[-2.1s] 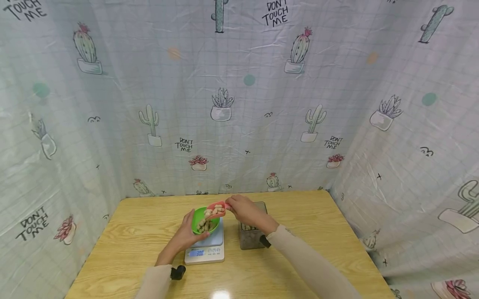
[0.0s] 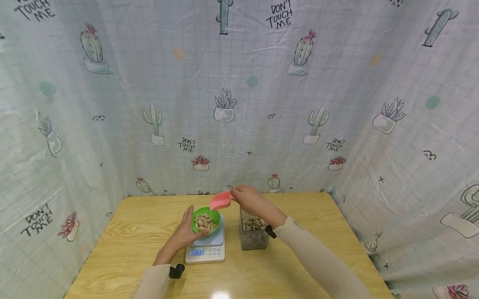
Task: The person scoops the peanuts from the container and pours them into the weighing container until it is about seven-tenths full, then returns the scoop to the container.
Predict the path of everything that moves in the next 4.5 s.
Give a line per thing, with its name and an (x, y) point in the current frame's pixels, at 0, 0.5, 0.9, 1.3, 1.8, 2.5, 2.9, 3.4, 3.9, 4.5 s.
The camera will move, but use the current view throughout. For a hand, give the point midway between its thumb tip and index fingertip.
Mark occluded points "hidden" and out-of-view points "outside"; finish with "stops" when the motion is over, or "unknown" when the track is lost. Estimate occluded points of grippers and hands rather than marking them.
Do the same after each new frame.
pink plastic scoop: (222, 200) (226, 198) (234, 194) (247, 195) (263, 199) (262, 209) (258, 212) (255, 215) (254, 217) (252, 223)
left hand: (198, 218) (199, 213) (204, 210) (216, 207) (231, 206) (246, 213) (247, 215) stops
right hand: (229, 199) (235, 196) (243, 194) (256, 195) (272, 200) (270, 206) (265, 208) (259, 212) (259, 212) (257, 221)

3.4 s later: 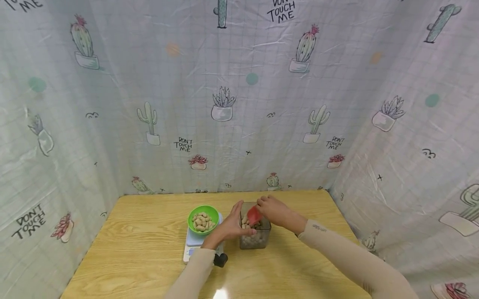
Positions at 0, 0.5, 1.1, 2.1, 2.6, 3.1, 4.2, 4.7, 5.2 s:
pink plastic scoop: (254, 215) (254, 217) (253, 223) (256, 222) (257, 221) (259, 221) (252, 204) (238, 201) (225, 205)
small scoopful of peanuts: hidden hidden hidden (250, 226) (248, 223) (250, 222) (244, 206) (229, 204) (218, 208)
left hand: (247, 215) (248, 216) (247, 218) (247, 218) (247, 218) (246, 220) (232, 214) (208, 213) (195, 217)
right hand: (259, 211) (259, 212) (257, 221) (263, 222) (265, 220) (268, 221) (262, 204) (247, 201) (233, 205)

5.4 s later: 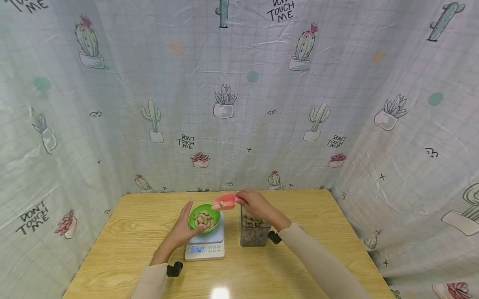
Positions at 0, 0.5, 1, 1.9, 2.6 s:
pink plastic scoop: (226, 202) (220, 208) (219, 204) (234, 193) (261, 205)
small scoopful of peanuts: (219, 205) (214, 214) (211, 214) hidden hidden
left hand: (197, 213) (198, 217) (199, 218) (194, 206) (205, 194)
right hand: (233, 200) (226, 206) (225, 200) (243, 192) (269, 205)

